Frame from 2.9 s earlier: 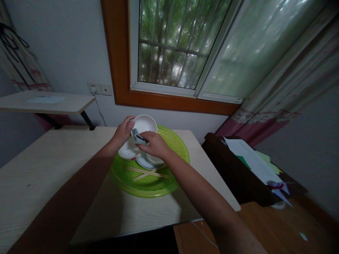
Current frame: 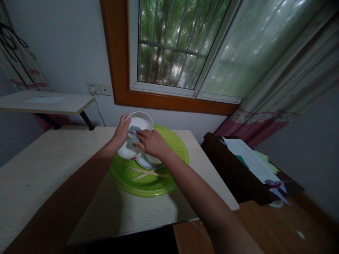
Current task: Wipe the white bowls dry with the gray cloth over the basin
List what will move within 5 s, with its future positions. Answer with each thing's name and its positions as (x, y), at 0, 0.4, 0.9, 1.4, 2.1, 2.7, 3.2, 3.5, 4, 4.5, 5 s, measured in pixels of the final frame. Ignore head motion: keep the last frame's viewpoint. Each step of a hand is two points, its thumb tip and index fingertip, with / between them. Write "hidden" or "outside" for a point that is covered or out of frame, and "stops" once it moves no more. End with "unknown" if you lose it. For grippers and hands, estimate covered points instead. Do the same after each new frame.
gray cloth: (135, 133) (140, 130) (133, 135) (138, 131) (138, 134) (138, 133) (137, 133) (144, 127) (137, 132) (145, 126) (139, 132)
right hand: (135, 144)/(136, 136) (142, 140)/(143, 132) (134, 148)/(134, 136) (145, 137)/(144, 135) (143, 140)/(140, 137) (143, 140)/(140, 135) (134, 146)/(134, 137) (141, 138)/(142, 130) (134, 151)/(131, 134) (142, 137)/(144, 130) (135, 149)/(135, 136)

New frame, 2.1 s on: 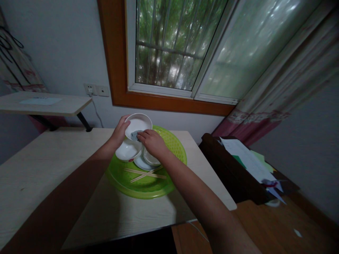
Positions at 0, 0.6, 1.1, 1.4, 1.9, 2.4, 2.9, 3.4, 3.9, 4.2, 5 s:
gray cloth: (136, 135) (136, 134) (134, 134) (142, 128) (134, 134) (142, 127) (137, 133) (138, 132) (142, 132) (132, 137) (138, 139)
right hand: (141, 141)/(138, 138) (141, 141)/(137, 137) (132, 147)/(132, 138) (139, 139)/(140, 131) (131, 153)/(129, 135) (139, 139)/(141, 131) (133, 150)/(133, 137) (135, 148)/(133, 134) (143, 139)/(141, 134) (132, 150)/(131, 138) (132, 149)/(139, 140)

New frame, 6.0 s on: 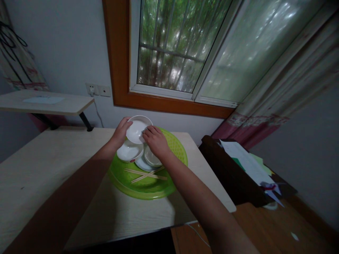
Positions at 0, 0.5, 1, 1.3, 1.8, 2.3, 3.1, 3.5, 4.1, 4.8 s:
gray cloth: (145, 131) (137, 137) (141, 133) (144, 131) (137, 139) (147, 128) (140, 133) (147, 128) (147, 128) (140, 133)
right hand: (144, 139)/(143, 137) (137, 148)/(135, 138) (140, 144)/(138, 136) (146, 141)/(143, 132) (141, 150)/(132, 135) (150, 141)/(144, 128) (144, 145)/(136, 132) (150, 136)/(144, 129) (150, 136)/(144, 130) (142, 147)/(134, 134)

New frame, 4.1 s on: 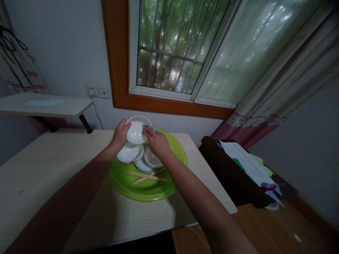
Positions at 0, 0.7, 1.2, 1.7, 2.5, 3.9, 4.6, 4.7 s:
gray cloth: (147, 130) (139, 135) (144, 133) (139, 136) (148, 132) (146, 130) (143, 133) (144, 133)
right hand: (149, 138)/(144, 131) (141, 149)/(134, 136) (145, 144)/(138, 134) (143, 146)/(133, 136) (150, 139)/(144, 136) (149, 142)/(142, 130) (144, 147)/(135, 136) (144, 146)/(137, 136)

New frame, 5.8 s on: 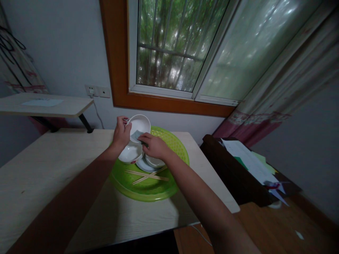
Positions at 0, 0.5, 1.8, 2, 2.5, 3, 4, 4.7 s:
gray cloth: (137, 136) (135, 137) (138, 136) (137, 135) (145, 133) (144, 130) (143, 126) (137, 134)
right hand: (144, 146)/(138, 140) (144, 149)/(133, 139) (144, 144)/(136, 139) (142, 144)/(134, 138) (150, 139)/(144, 136) (149, 140)/(142, 134) (143, 139)/(143, 131) (140, 145)/(135, 136)

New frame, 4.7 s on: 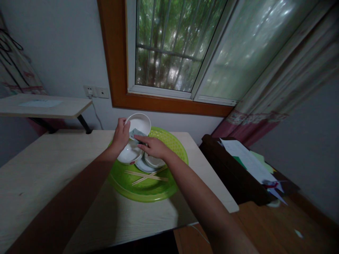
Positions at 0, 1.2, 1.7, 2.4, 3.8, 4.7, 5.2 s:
gray cloth: (136, 135) (141, 132) (139, 132) (135, 137) (139, 134) (144, 131) (136, 139)
right hand: (139, 146)/(134, 136) (145, 143)/(137, 135) (146, 142)/(140, 133) (141, 143)/(135, 136) (145, 143)/(139, 133) (145, 144)/(141, 131) (139, 150)/(130, 138)

